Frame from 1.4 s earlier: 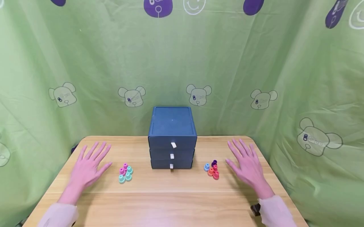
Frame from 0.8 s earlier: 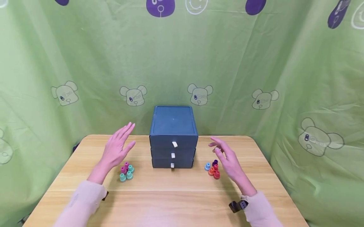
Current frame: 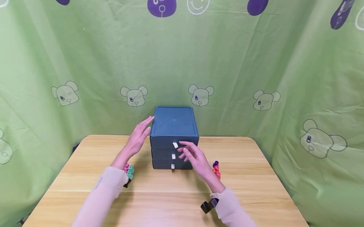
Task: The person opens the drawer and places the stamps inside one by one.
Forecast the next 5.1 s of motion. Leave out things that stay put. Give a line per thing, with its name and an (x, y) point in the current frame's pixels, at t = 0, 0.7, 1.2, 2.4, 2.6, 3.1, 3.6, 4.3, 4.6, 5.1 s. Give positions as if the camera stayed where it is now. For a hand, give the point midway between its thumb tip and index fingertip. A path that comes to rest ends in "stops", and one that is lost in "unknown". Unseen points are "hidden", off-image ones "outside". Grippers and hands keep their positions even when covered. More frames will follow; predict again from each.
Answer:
blue plastic drawer with white pull tab: (174, 143) (174, 143) (174, 143) (173, 142) (173, 143) (173, 143) (173, 145) (174, 149) (174, 150) (174, 153)
right hand: (191, 145) (182, 144) (182, 144) (182, 144) (182, 144) (182, 146) (182, 148) (182, 152) (182, 153) (182, 157)

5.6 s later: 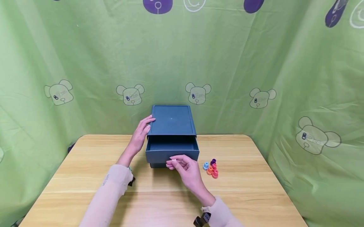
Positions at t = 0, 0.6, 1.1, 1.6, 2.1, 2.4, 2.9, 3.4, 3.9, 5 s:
blue plastic drawer with white pull tab: (172, 154) (172, 158) (172, 161) stops
right hand: (180, 159) (180, 163) (181, 165) (181, 168) (180, 168) (180, 168) (182, 168) (197, 162) (218, 142) (223, 154)

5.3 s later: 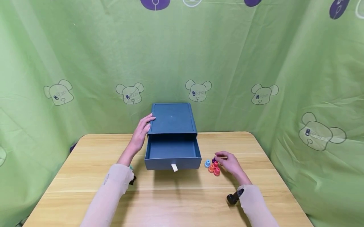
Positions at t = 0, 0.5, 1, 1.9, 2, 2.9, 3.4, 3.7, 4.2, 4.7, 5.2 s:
dark purple stamp: (214, 160) (214, 160) (215, 160) (215, 154) (215, 152) (210, 143) (203, 140) (195, 138) (181, 140) (172, 143) (167, 146)
right hand: (224, 155) (224, 156) (224, 154) (226, 148) (225, 147) (220, 139) (215, 136) (206, 134) (191, 136) (182, 139) (175, 142)

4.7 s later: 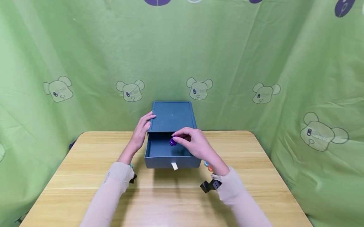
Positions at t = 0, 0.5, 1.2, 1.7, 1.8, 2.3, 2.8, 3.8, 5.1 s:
dark purple stamp: (173, 142) (168, 145) (165, 152) stops
right hand: (182, 137) (176, 140) (172, 148) (171, 149) (171, 149) (171, 150) (175, 144) (222, 149) (225, 168)

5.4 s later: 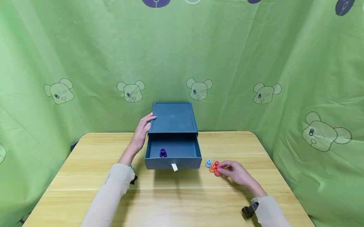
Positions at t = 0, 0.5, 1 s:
coral red stamp: (218, 172) (219, 166) (220, 159)
right hand: (227, 168) (228, 163) (229, 156)

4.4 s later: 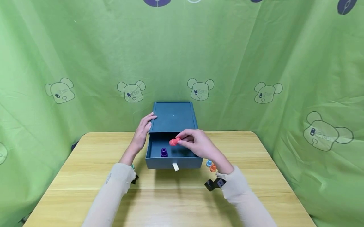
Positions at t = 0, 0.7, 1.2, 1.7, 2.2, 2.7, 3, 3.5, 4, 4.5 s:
coral red stamp: (174, 142) (173, 147) (173, 149) (175, 152) stops
right hand: (186, 141) (184, 146) (183, 147) (184, 148) (184, 145) (194, 139) (206, 137) (219, 146) (227, 153) (227, 160)

